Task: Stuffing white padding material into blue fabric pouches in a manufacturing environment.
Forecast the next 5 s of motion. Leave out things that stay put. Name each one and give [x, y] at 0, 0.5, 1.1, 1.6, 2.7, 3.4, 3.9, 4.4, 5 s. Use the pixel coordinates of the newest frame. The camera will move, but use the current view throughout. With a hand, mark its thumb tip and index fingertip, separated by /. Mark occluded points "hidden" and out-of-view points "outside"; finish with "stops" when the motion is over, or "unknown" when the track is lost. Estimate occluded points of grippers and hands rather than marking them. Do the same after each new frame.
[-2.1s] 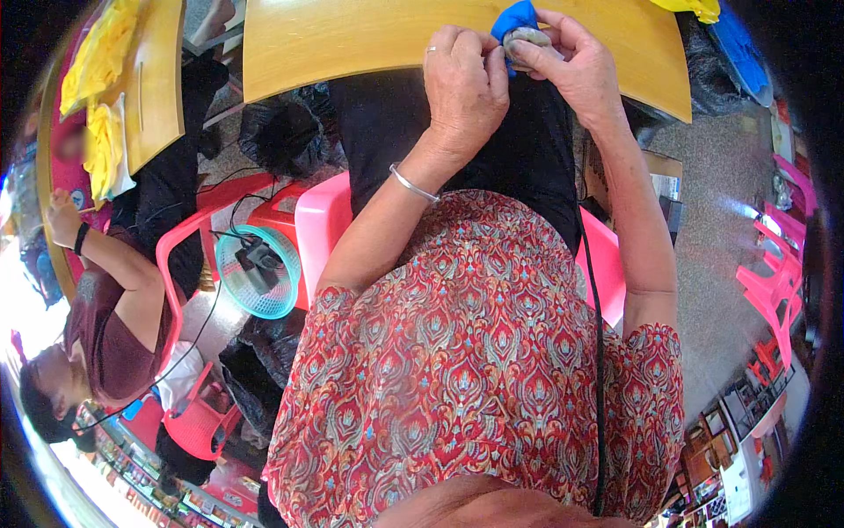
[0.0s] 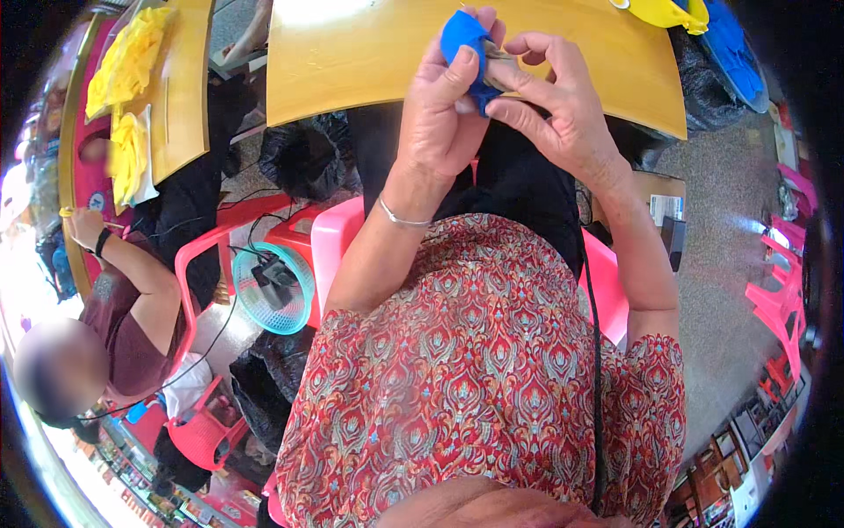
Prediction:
blue fabric pouch: [467, 45] [479, 56] [478, 60] [461, 58] [485, 68] [473, 77] [478, 63] [489, 78] [499, 83]
small clear packet of grayish-white padding: [498, 71] [511, 79] [503, 92] [477, 85] [526, 75] [513, 78] [512, 83] [516, 69] [525, 89]
left hand: [469, 48]/[485, 20] [464, 61]/[491, 29] [450, 63]/[496, 42] [428, 58]/[476, 21] [464, 52]/[477, 17] [417, 59]/[438, 35] [454, 44]/[465, 3] [456, 48]/[496, 27] [501, 64]/[495, 23]
right hand: [492, 111]/[489, 65] [510, 95]/[503, 57] [491, 122]/[492, 70] [483, 140]/[478, 78] [509, 91]/[500, 51] [496, 96]/[494, 61] [505, 103]/[493, 62] [523, 70]/[515, 54] [522, 75]/[516, 45]

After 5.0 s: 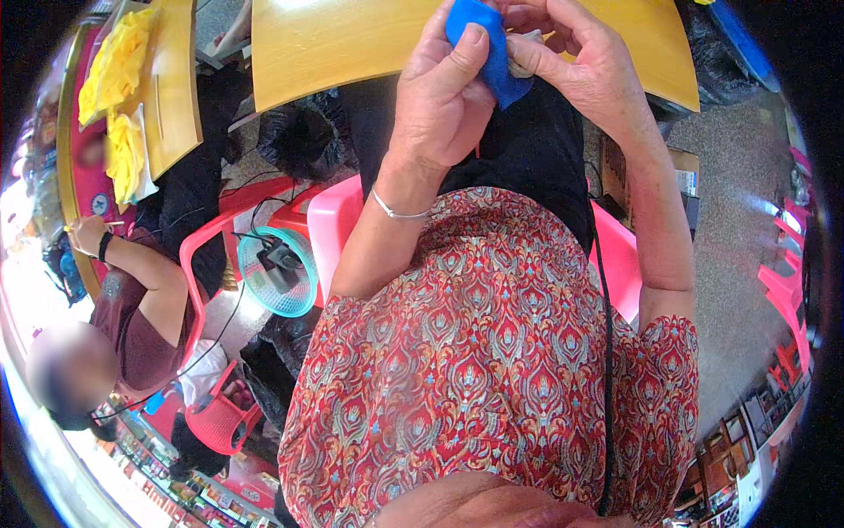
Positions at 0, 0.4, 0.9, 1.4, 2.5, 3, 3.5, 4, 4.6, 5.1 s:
blue fabric pouch: [491, 50] [498, 33] [491, 28] [489, 28] [483, 30] [497, 59] [458, 52] [478, 33] [480, 52] [476, 34]
small clear packet of grayish-white padding: [520, 55] [534, 45] [526, 41] [518, 34] [508, 32] [506, 31] [479, 55] [502, 45] [508, 47] [513, 49]
left hand: [489, 28]/outside [508, 43]/[523, 34] [494, 46]/[501, 17] [503, 63]/[471, 30] [503, 69]/[497, 59] [469, 19]/[480, 9] [438, 29]/[441, 11] [450, 15]/[460, 5] [469, 17]/[490, 8] [486, 34]/[493, 21]
right hand: [515, 40]/[507, 9] [525, 23]/[524, 17] [529, 44]/[511, 4] [521, 20]/[520, 20] [506, 33]/[514, 5] [511, 29]/[514, 2] [481, 53]/[472, 36] [492, 67]/[488, 29] [492, 69]/[480, 29] [515, 61]/[505, 35]

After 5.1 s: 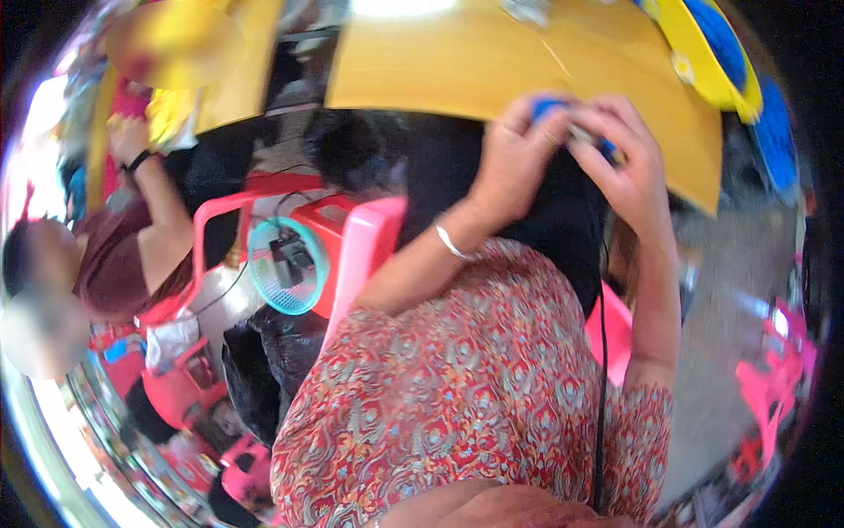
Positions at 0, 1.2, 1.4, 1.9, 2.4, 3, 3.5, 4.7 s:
blue fabric pouch: [554, 111] [563, 138] [549, 138] [565, 167] [522, 154] [523, 156] [536, 171] [516, 148]
small clear packet of grayish-white padding: [580, 133] hidden hidden hidden [544, 164] [540, 155] hidden [534, 149]
left hand: [563, 114]/[570, 103] [579, 138]/[587, 119] [565, 133]/[591, 135] [555, 138]/[597, 163] [482, 108]/[560, 124] [501, 116]/[561, 125] [530, 144]/[573, 138] [526, 145]/[533, 135]
right hand: [579, 145]/[578, 120] [587, 157]/[574, 127] [579, 154]/[569, 126] [579, 155]/[565, 138] [559, 188]/[550, 154] [548, 175]/[548, 141] [552, 153]/[552, 117] [572, 157]/[562, 154]

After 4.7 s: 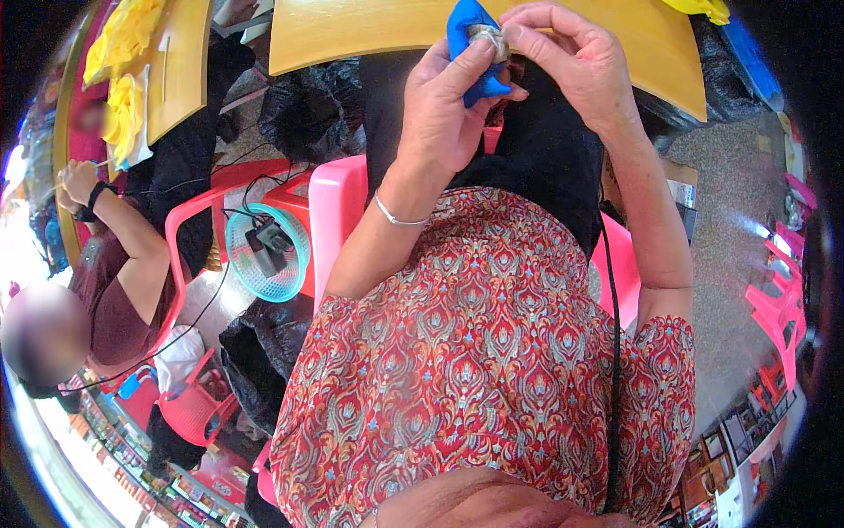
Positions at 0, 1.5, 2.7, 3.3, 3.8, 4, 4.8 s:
blue fabric pouch: [470, 45] [480, 22] [476, 49] [474, 43] [468, 27] [479, 30] [488, 51]
small clear packet of grayish-white padding: [489, 42] [475, 29] [495, 54] [491, 36] [487, 21] [487, 20] hidden
left hand: [480, 41]/[487, 36] [486, 25]/[466, 5] [442, 17]/[459, 7] [445, 24]/[462, 11] [407, 1]/outside [408, 10]/outside [459, 33]/[455, 30]
right hand: [531, 36]/[519, 37] [514, 42]/[518, 35] [476, 68]/[485, 41] [475, 75]/[486, 32] [487, 62]/[490, 36] [502, 46]/[500, 5] [492, 62]/[486, 31]

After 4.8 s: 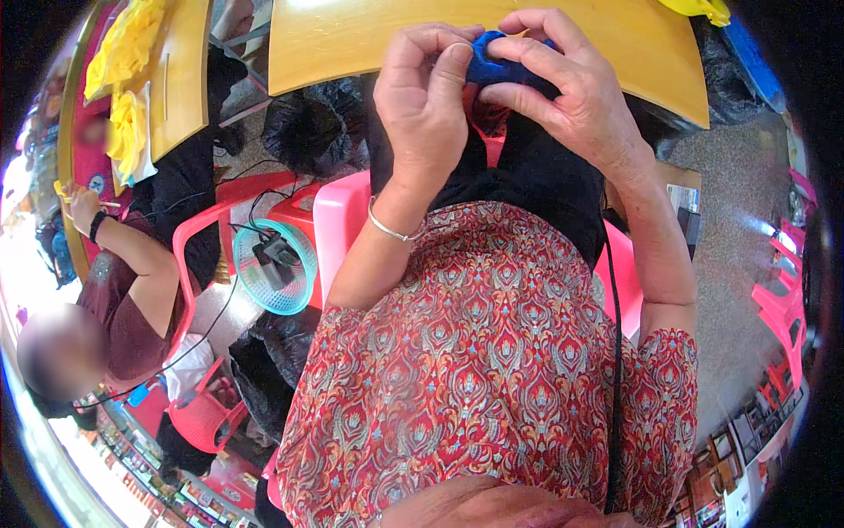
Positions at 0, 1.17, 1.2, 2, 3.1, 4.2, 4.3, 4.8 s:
blue fabric pouch: [498, 66] [483, 49] [483, 49] [467, 44] [487, 49] [482, 53] [486, 52] [478, 69]
left hand: [468, 47]/[464, 44] [456, 43]/[462, 30] [455, 43]/[461, 30] [474, 45]/[463, 26] [465, 39]/[468, 34] [464, 34]/[463, 28] [472, 35]/[469, 25] [455, 24]/[472, 40]
right hand: [502, 78]/[496, 45] [523, 58]/[515, 35] [521, 58]/[513, 35] [528, 46]/[531, 39] [498, 58]/[504, 52] [492, 67]/[497, 53] [494, 66]/[498, 53] [486, 71]/[490, 62]

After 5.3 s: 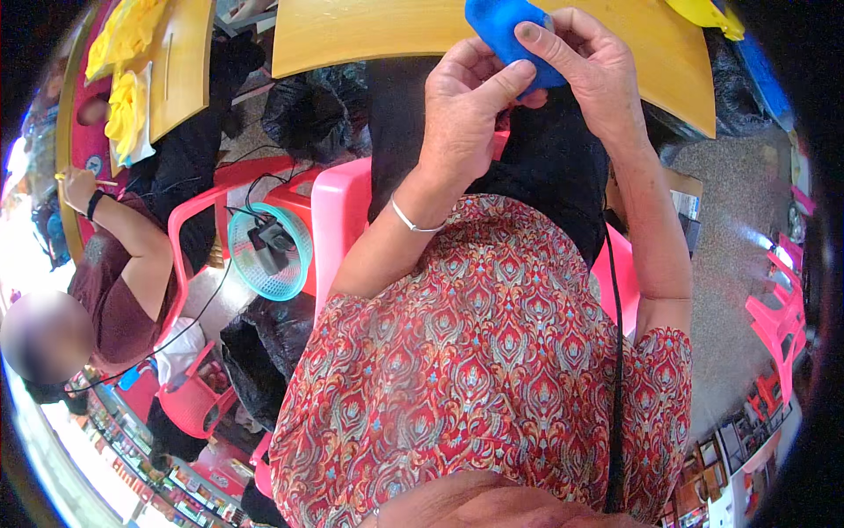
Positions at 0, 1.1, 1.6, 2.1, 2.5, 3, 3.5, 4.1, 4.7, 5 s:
blue fabric pouch: [512, 34] [526, 47] [515, 45] [516, 45] [511, 50] [527, 46] [497, 38] [516, 41] [536, 42] outside
left hand: [529, 66]/[519, 44] [507, 62]/[527, 70] [493, 38]/[517, 42] [493, 28]/[515, 25] [480, 35]/[503, 30] [518, 44]/[522, 33] [497, 41]/[498, 26] [496, 25]/[497, 17] outside/[509, 14] outside/[473, 6]
right hand: [528, 36]/[532, 30] [560, 12]/[539, 24] [533, 47]/[521, 18] [546, 34]/[541, 25] [538, 46]/[526, 20] [543, 40]/[541, 22] [516, 50]/[516, 25] [531, 54]/[532, 23] [544, 53]/[545, 37] [690, 4]/[688, 4]

